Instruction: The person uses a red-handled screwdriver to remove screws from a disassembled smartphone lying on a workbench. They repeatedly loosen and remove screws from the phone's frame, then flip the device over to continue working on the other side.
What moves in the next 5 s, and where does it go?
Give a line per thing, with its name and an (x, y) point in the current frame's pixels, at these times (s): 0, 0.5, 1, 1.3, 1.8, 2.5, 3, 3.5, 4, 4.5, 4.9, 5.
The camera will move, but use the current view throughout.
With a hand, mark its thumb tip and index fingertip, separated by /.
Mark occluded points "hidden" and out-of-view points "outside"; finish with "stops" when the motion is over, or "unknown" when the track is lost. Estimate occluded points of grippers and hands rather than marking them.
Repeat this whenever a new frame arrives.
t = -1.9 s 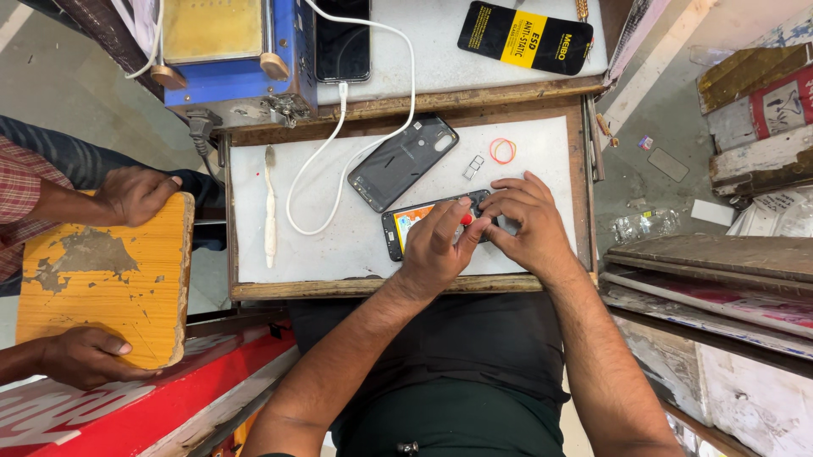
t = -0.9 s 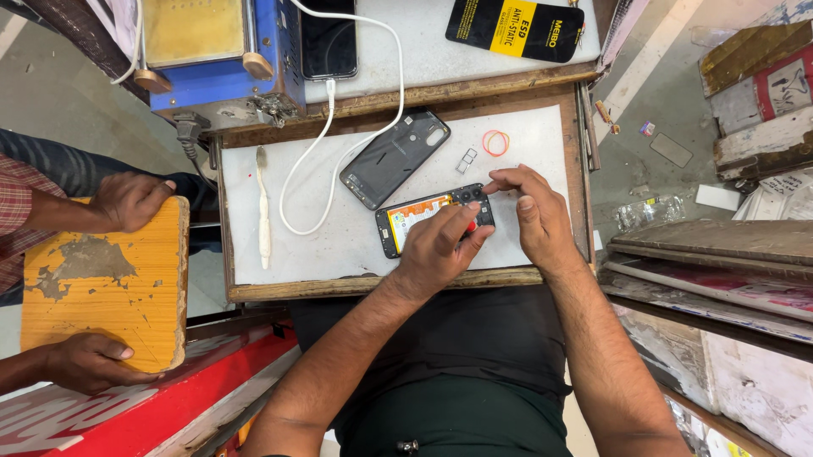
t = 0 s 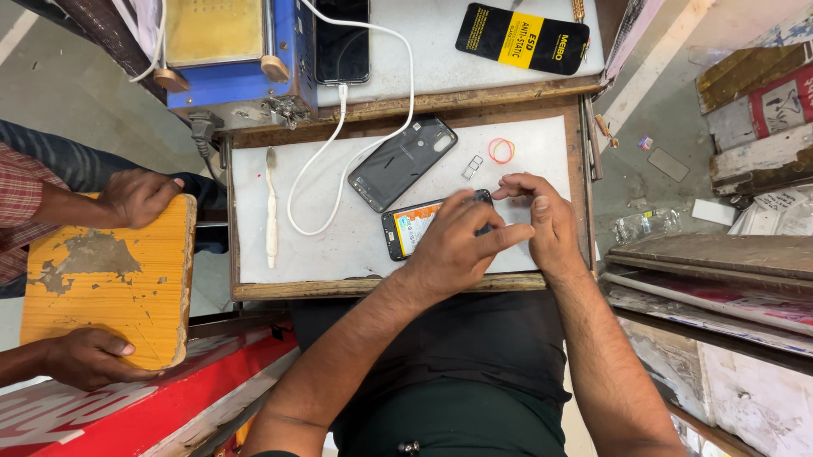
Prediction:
left hand: (501, 243)/(537, 233) (512, 242)/(549, 228) (510, 245)/(545, 234) (503, 241)/(533, 226) (502, 251)/(548, 245) (507, 246)/(536, 232) (508, 247)/(534, 230) (497, 252)/(543, 233) (501, 256)/(542, 237) (505, 256)/(546, 236) (403, 218)/(368, 174) (343, 205)/(293, 171)
right hand: (542, 197)/(508, 178) (554, 195)/(519, 169) (556, 198)/(519, 171) (552, 201)/(516, 175) (551, 196)/(517, 173) (519, 237)/(519, 203) (526, 232)/(533, 203) (518, 239)/(527, 195) (523, 235)/(532, 203) (528, 235)/(540, 210) (559, 187)/(555, 178) (563, 181)/(552, 172)

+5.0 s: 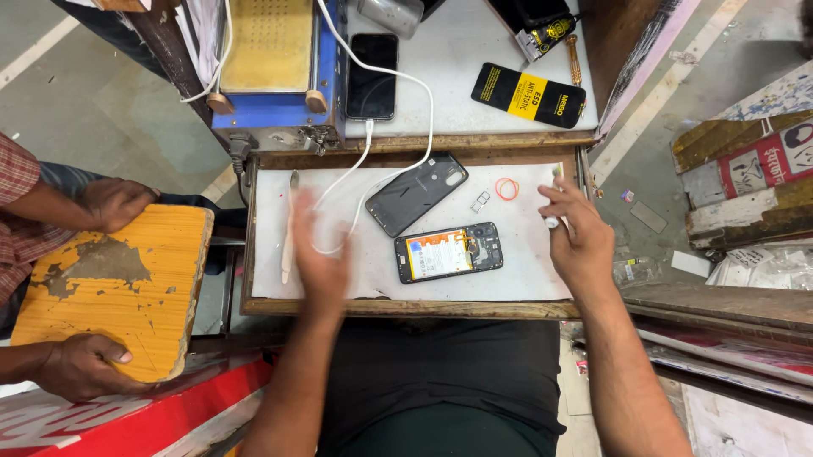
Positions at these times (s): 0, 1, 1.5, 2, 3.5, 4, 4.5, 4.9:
red-handled screwdriver: (554, 213) (537, 192) stops
disassembled smartphone: (448, 253) (448, 252) (448, 230) (441, 221) (490, 225) (504, 237) (487, 240) (473, 229)
thin white charging cable: hidden hidden hidden hidden (117, 153) (198, 152) (184, 223) (200, 250)
left hand: (351, 231)/(308, 195) (429, 297)/(412, 251) (413, 265)/(407, 260) (422, 261)/(417, 265) (1, 148)/outside (134, 208)/(132, 207) (348, 260)/(366, 244) (453, 302)/(445, 254)
right hand: (557, 222)/(548, 213) (501, 269)/(499, 244) (629, 362)/(630, 315) unknown

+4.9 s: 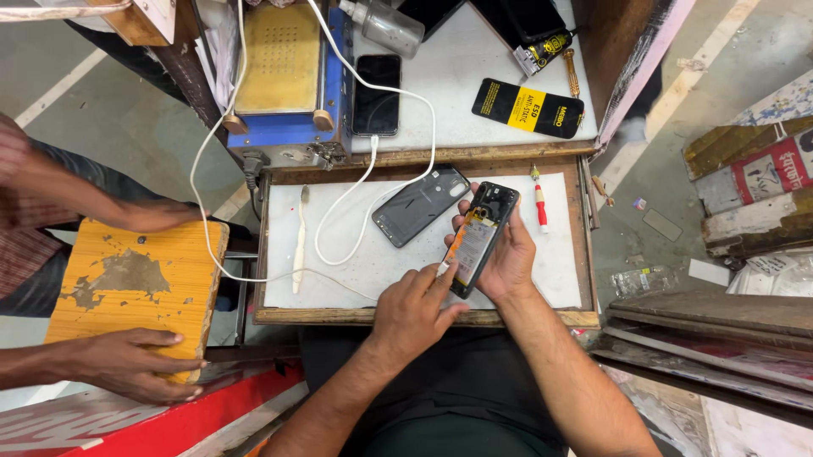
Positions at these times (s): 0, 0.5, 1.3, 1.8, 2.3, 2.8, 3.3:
disassembled smartphone: (478, 239) (472, 225) (477, 223) stops
thin white charging cable: (216, 263) (208, 287) (225, 281) (234, 278) (232, 279) (239, 279) (240, 281)
left hand: (460, 311)/(451, 264) (405, 259)/(401, 228) (450, 275)/(447, 259) (448, 270)/(457, 261) (447, 271)/(443, 254) (457, 270)/(466, 255) (457, 269)/(460, 253)
right hand: (521, 199)/(475, 185) (497, 213)/(494, 193) (495, 218)/(483, 200) (497, 216)/(483, 199) (495, 216)/(485, 197) (494, 210)/(483, 200) (496, 208)/(483, 198)

